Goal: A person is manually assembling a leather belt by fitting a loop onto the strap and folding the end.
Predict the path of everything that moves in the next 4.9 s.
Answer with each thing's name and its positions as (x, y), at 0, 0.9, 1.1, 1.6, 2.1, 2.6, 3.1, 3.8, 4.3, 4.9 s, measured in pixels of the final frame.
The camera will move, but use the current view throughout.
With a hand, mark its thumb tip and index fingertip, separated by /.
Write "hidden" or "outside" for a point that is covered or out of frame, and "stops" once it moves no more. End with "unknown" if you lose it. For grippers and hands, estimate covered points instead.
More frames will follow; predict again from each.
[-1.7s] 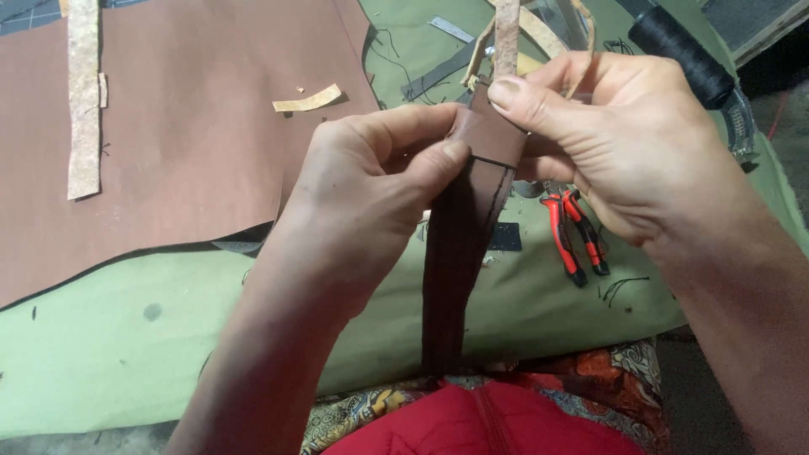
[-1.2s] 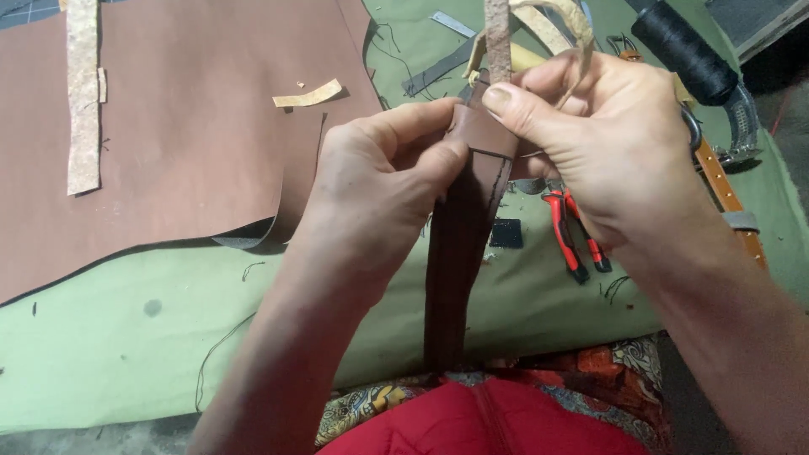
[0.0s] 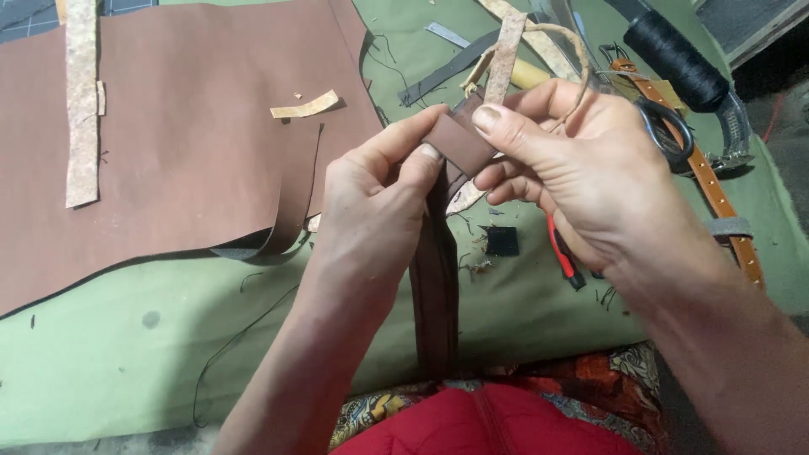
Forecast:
brown stitched leather strap: (434, 240) (424, 250) (427, 253) (429, 264) (422, 250) (426, 245) (423, 254) (422, 246) (427, 216) (441, 196)
small brown leather keeper loop: (459, 144) (452, 146) (462, 145) (465, 157) (465, 163) (480, 167) (477, 174) (461, 156) (448, 108) (445, 70)
left hand: (432, 150)/(450, 111) (428, 147)/(451, 101) (435, 144)/(460, 95) (456, 163)/(458, 113) (438, 156)/(460, 120) (447, 156)/(458, 133) (458, 164)/(456, 147) (449, 149)/(441, 120) (425, 103)/(437, 96) (423, 61)/(409, 67)
right hand: (479, 114)/(498, 123) (505, 94)/(491, 111) (498, 106)/(488, 115) (475, 132)/(502, 141) (479, 149)/(479, 140) (495, 155)/(500, 149) (493, 166)/(519, 132) (486, 134)/(483, 136) (472, 107)/(458, 121) (472, 81)/(451, 62)

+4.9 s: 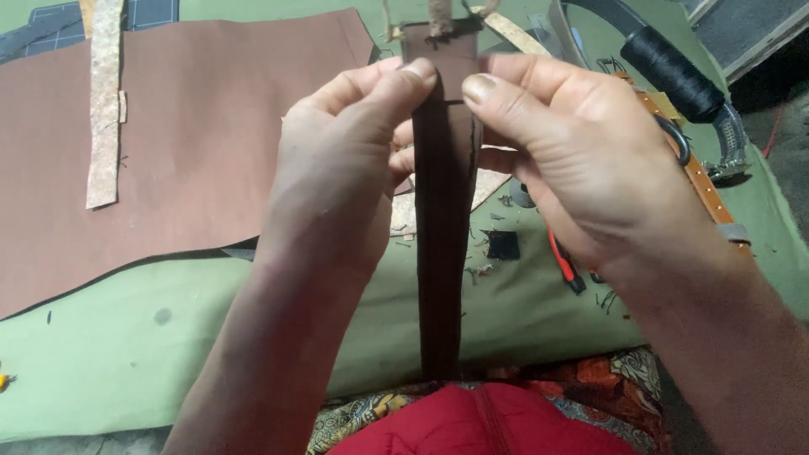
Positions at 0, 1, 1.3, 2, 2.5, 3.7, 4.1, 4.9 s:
brown stitched leather strap: (442, 196) (477, 213) (495, 211) (496, 216) (508, 220) (511, 239) (516, 226) (496, 229)
small brown leather keeper loop: (446, 78) (430, 110) (440, 116) (443, 125) (450, 141) (436, 148) (447, 146) (436, 160)
left hand: (426, 70)/(413, 76) (409, 123)/(381, 115) (408, 57)/(417, 111) (416, 91)/(424, 110) (427, 110)/(432, 132) (409, 126)/(407, 162) (426, 126)/(384, 157) (422, 131)/(419, 148)
right hand: (471, 88)/(452, 71) (441, 119)/(445, 133) (448, 113)/(463, 129) (467, 130)/(445, 140) (466, 143)/(454, 151) (461, 138)/(468, 137) (475, 143)/(475, 134) (459, 156)/(465, 145)

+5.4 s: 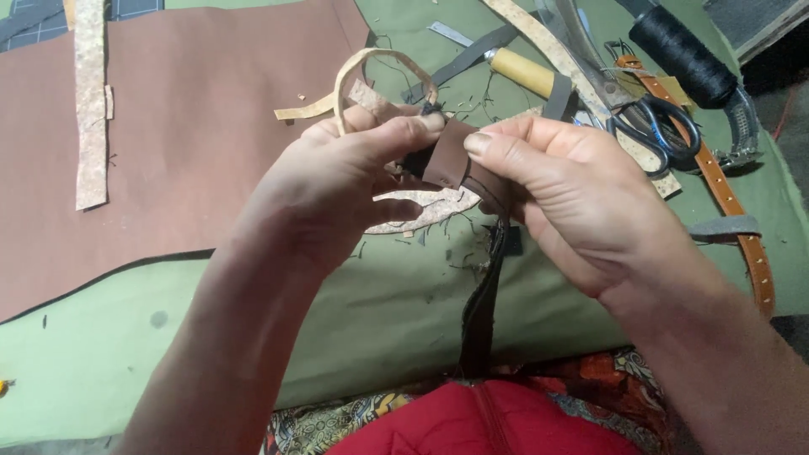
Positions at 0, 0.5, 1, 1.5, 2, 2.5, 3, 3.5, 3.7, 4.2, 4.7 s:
brown stitched leather strap: (499, 227) (499, 224) (493, 214) (464, 203) (456, 203) (460, 216) (450, 223) (437, 227) stops
small brown leather keeper loop: (449, 155) (452, 159) (455, 130) (463, 72) (452, 71) (457, 101) (453, 116) (448, 129) (449, 131) (443, 135) (441, 137)
left hand: (432, 124)/(435, 135) (452, 117)/(440, 142) (461, 79)/(441, 109) (461, 106)/(421, 66) (434, 90)/(418, 71) (432, 106)/(432, 111) (422, 122)/(429, 121) (417, 143)/(423, 128) (419, 145)/(440, 148) (417, 149)/(405, 138) (424, 148)/(408, 140)
right hand: (476, 142)/(489, 152) (467, 130)/(481, 145) (477, 110)/(462, 112) (487, 63)/(466, 36) (485, 54)/(447, 50) (472, 90)/(442, 94) (475, 102)/(447, 113) (476, 120)/(491, 133) (476, 123)/(479, 135) (468, 128)/(469, 126) (458, 130)/(469, 133)

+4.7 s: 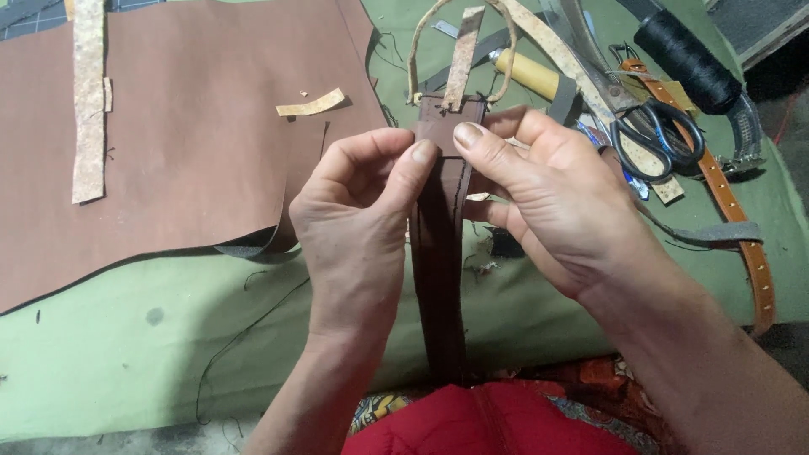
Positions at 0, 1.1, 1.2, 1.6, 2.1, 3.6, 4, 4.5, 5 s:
brown stitched leather strap: (437, 234) (443, 245) (453, 245) (442, 246) (437, 255) (454, 254) (461, 272) (466, 252) (459, 272)
small brown leather keeper loop: (444, 138) (451, 152) (461, 152) (455, 152) (469, 174) (494, 180) (499, 197) (512, 174) (494, 204)
left hand: (426, 148)/(410, 140) (432, 150)/(432, 158) (443, 147)/(440, 163) (435, 149)/(430, 156) (446, 159)/(430, 174) (470, 190)/(472, 158) (481, 201)/(482, 173) (483, 174)/(490, 148) (472, 205)/(475, 179)
right hand: (461, 131)/(471, 134) (465, 126)/(474, 140) (471, 124)/(457, 115) (472, 123)/(468, 127) (473, 155)/(463, 138) (499, 131)/(509, 143) (492, 162)/(519, 157) (509, 137)/(538, 117) (486, 172)/(517, 151)

